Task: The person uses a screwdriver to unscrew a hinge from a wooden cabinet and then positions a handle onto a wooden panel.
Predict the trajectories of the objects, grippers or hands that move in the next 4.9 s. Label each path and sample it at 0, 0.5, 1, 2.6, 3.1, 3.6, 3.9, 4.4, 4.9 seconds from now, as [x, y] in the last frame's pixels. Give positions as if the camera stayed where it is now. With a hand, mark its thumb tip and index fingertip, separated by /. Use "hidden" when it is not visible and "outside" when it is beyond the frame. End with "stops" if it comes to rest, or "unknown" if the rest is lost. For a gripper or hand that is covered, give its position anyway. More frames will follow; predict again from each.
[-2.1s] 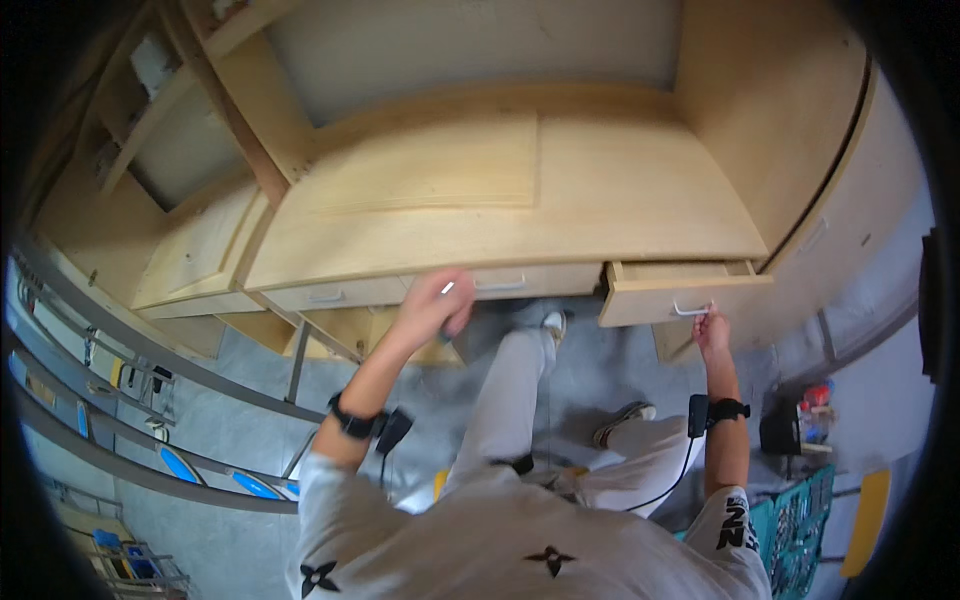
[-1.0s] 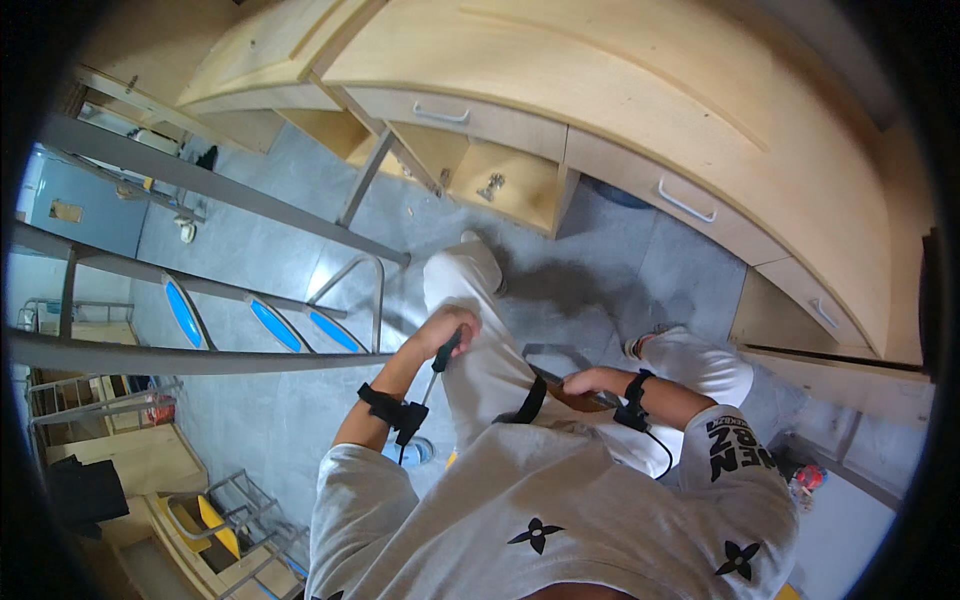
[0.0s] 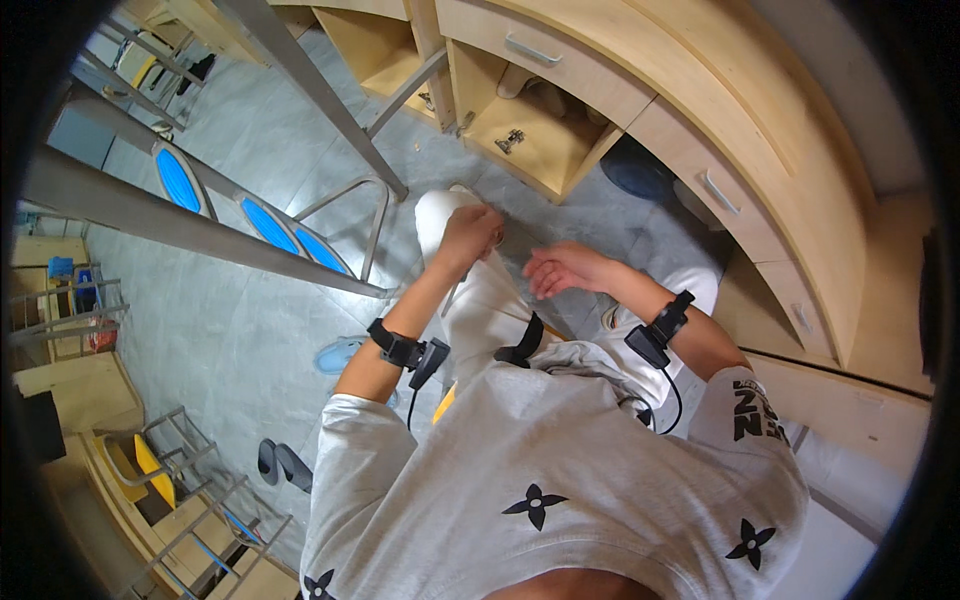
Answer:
green-handled screwdriver: [479, 249] [490, 217] [487, 164] [462, 191] [536, 173] [559, 142] [543, 142] [537, 128] [524, 128]
yellow chair with metal frame: [446, 405] [446, 405] [471, 439] [472, 440] [430, 241] hidden hidden hidden hidden
left hand: [500, 216]/[499, 228] [541, 254]/[548, 243] [495, 404]/[483, 389] [442, 440]/[424, 436] [443, 149]/[440, 154] [473, 127]/[462, 128] [435, 141]/[439, 143] [455, 141]/[458, 141] [480, 121]/[482, 121]
right hand: [532, 254]/[524, 270] [502, 204]/[502, 214] [500, 167]/[502, 163] [447, 183]/[455, 186] [520, 168]/[527, 171] [538, 133]/[544, 136] [525, 140]/[536, 142] [513, 136]/[525, 140] [507, 133]/[517, 135]

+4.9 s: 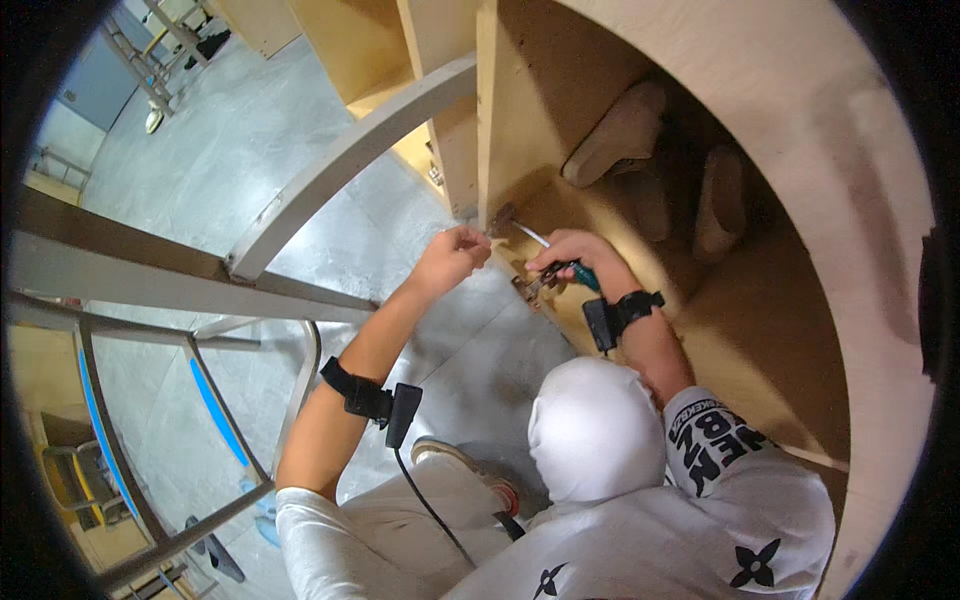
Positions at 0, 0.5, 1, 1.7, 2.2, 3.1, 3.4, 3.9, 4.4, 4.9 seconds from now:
green-handled screwdriver: [567, 262] [590, 237] [588, 179] [594, 284] [613, 215] [621, 192] [625, 174] [628, 168] [644, 159] [654, 150]
metal cabinet hinge: [538, 282] [549, 228] [525, 163] [487, 114] [481, 114] [501, 85] [492, 68] [500, 56] [487, 61] [442, 61]
left hand: [486, 251]/[491, 248] [527, 238]/[522, 229] [511, 162]/[514, 154] [472, 125]/[480, 117] [472, 136]/[477, 123] [485, 121]/[496, 102] [490, 101]/[502, 85] [491, 97]/[500, 83] [497, 93]/[506, 78] [504, 85]/[510, 74]
right hand: [535, 267]/[551, 272] [551, 216]/[561, 229] [534, 127]/[550, 150] [569, 314]/[570, 287] [637, 262]/[638, 206] [641, 241]/[646, 178] [644, 223]/[650, 164] [645, 216]/[654, 159] [683, 219]/[699, 188] [698, 213]/[733, 172]

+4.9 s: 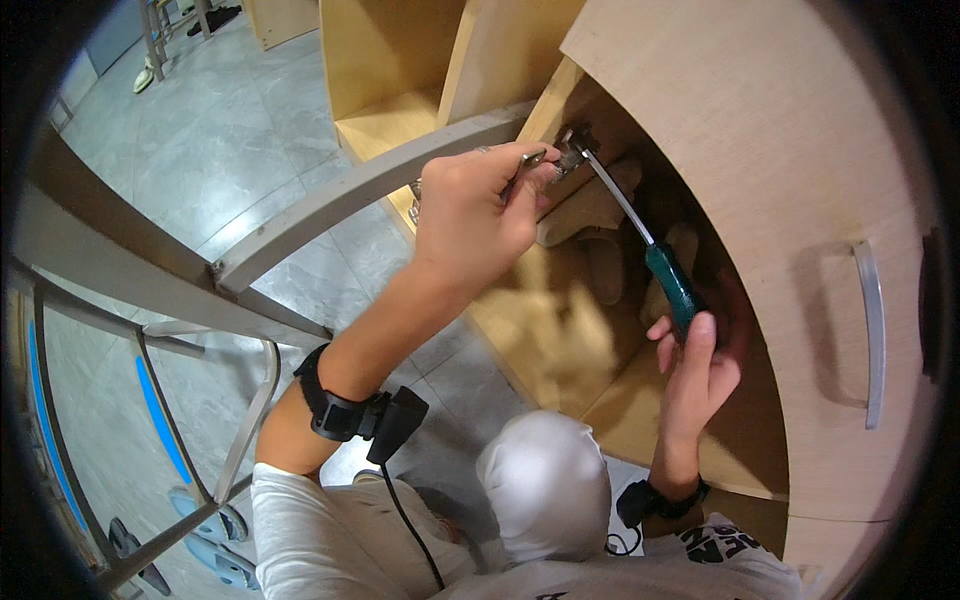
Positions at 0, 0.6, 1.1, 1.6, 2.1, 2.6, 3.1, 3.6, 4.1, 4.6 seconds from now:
green-handled screwdriver: [657, 255] [665, 248] [681, 246] [676, 243] [674, 239] [676, 239] [671, 241] [679, 256] [686, 264] [682, 272]
right hand: [687, 320]/[720, 284] [702, 316]/[728, 284] [714, 306]/[730, 280] [703, 306]/[721, 287] [715, 307]/[726, 285] [715, 311]/[728, 286] [726, 300]/[714, 279] [750, 321]/[712, 344] [748, 317]/[707, 331] [740, 323]/[697, 337]

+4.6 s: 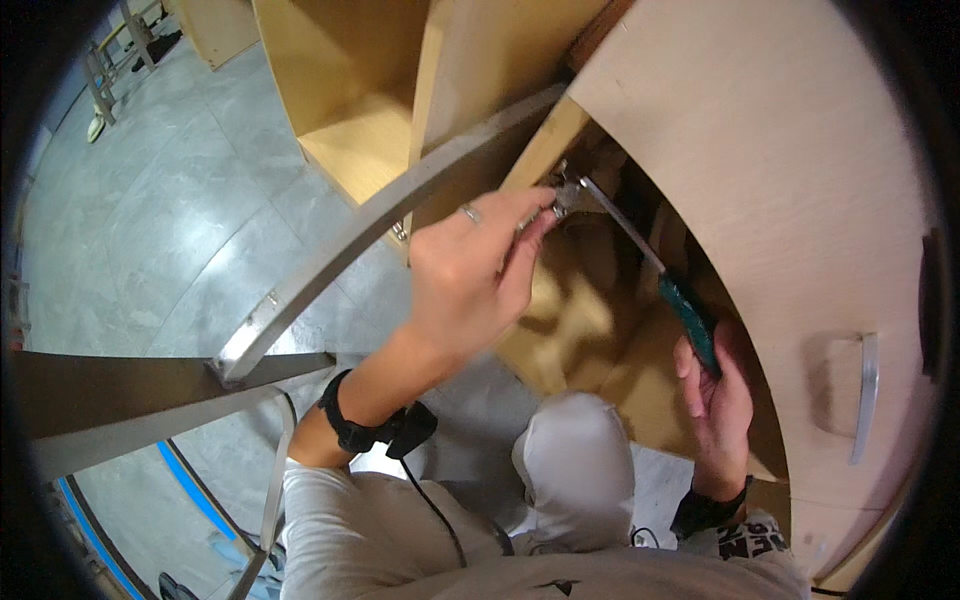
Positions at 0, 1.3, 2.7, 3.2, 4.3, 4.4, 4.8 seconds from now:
green-handled screwdriver: [669, 285] [637, 276] [646, 280] hidden [654, 271] [662, 272] [675, 279]
metal cabinet hinge: [564, 196] [518, 184] [505, 183] [498, 181] [546, 204] [557, 204] [558, 209]
left hand: [536, 219]/[543, 199] [515, 189]/[515, 178] [504, 187]/[504, 176] [502, 181]/[497, 168] [532, 217]/[536, 199] [535, 220]/[539, 200] [532, 240]/[537, 214]
right hand: [722, 329]/[685, 342] [669, 304]/[655, 331] [651, 328]/[659, 309] [644, 304]/[643, 287] [684, 319]/[694, 297] [692, 320]/[693, 304] [724, 313]/[712, 299]

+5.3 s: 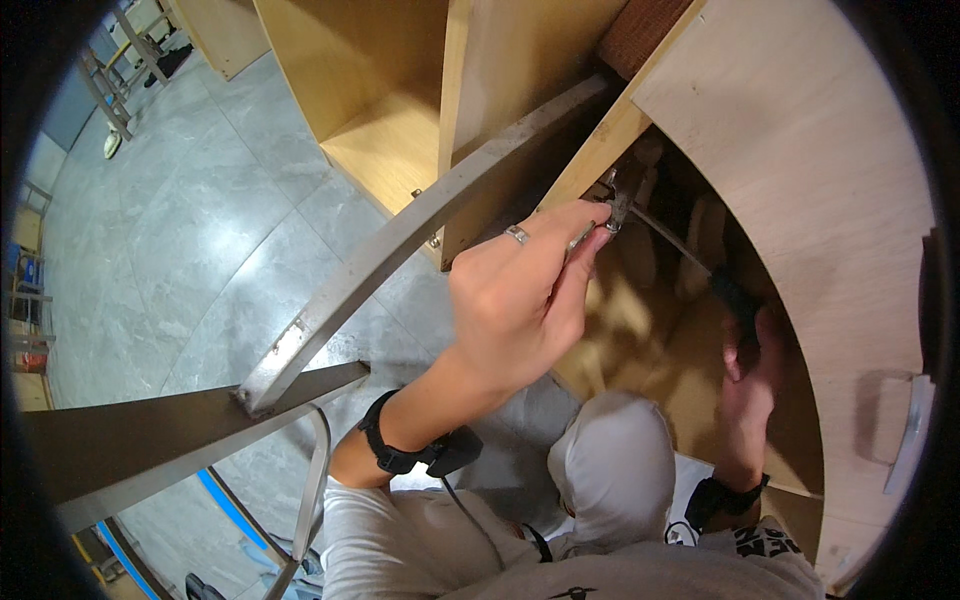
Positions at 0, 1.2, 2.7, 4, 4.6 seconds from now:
green-handled screwdriver: [718, 280] [692, 278] [670, 272] [691, 284] [648, 306]
metal cabinet hinge: [614, 207] [619, 216] [611, 207] [612, 217] [600, 225]
left hand: [587, 244]/[592, 222] [586, 221]/[597, 204] [573, 225]/[576, 201] [605, 236]/[608, 199] [605, 269]/[599, 240]
right hand: [763, 317]/[753, 303] [726, 331]/[720, 297] [718, 309]/[700, 315] [716, 334]/[718, 304] [678, 353]/[660, 315]

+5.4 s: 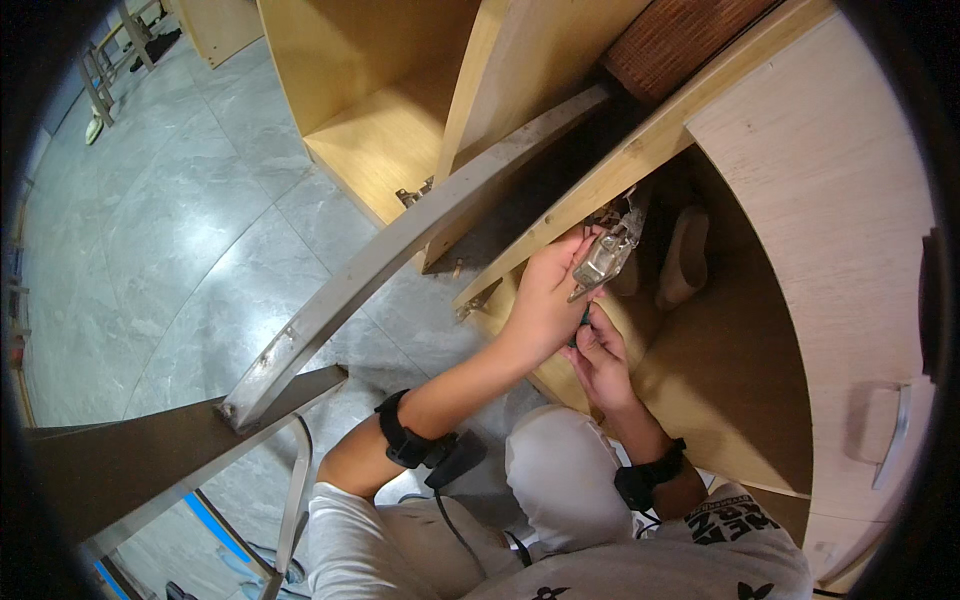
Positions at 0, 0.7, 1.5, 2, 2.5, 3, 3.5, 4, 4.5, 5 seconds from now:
green-handled screwdriver: [581, 322] hidden hidden hidden [604, 317] [608, 341] [611, 347] [613, 347] [624, 360] [643, 329]
metal cabinet hinge: [612, 247] [613, 249] [613, 257] [589, 241] [598, 211] stops
left hand: [602, 244]/[619, 249] [609, 246]/[620, 254] [606, 256]/[618, 262] [602, 245]/[616, 259] [561, 273]/[571, 255] [559, 275]/[571, 246] [564, 259]/[573, 228] [572, 262]/[575, 240] [573, 250]/[590, 226] [597, 217]/[615, 208]
right hand: [584, 325]/[569, 301] [576, 319]/[568, 291] [575, 322]/[568, 292] [580, 324]/[573, 294] [613, 343]/[598, 329] [622, 369]/[613, 356] [631, 376]/[625, 366] [634, 376]/[625, 365] [659, 380]/[627, 388] [658, 365]/[642, 348]

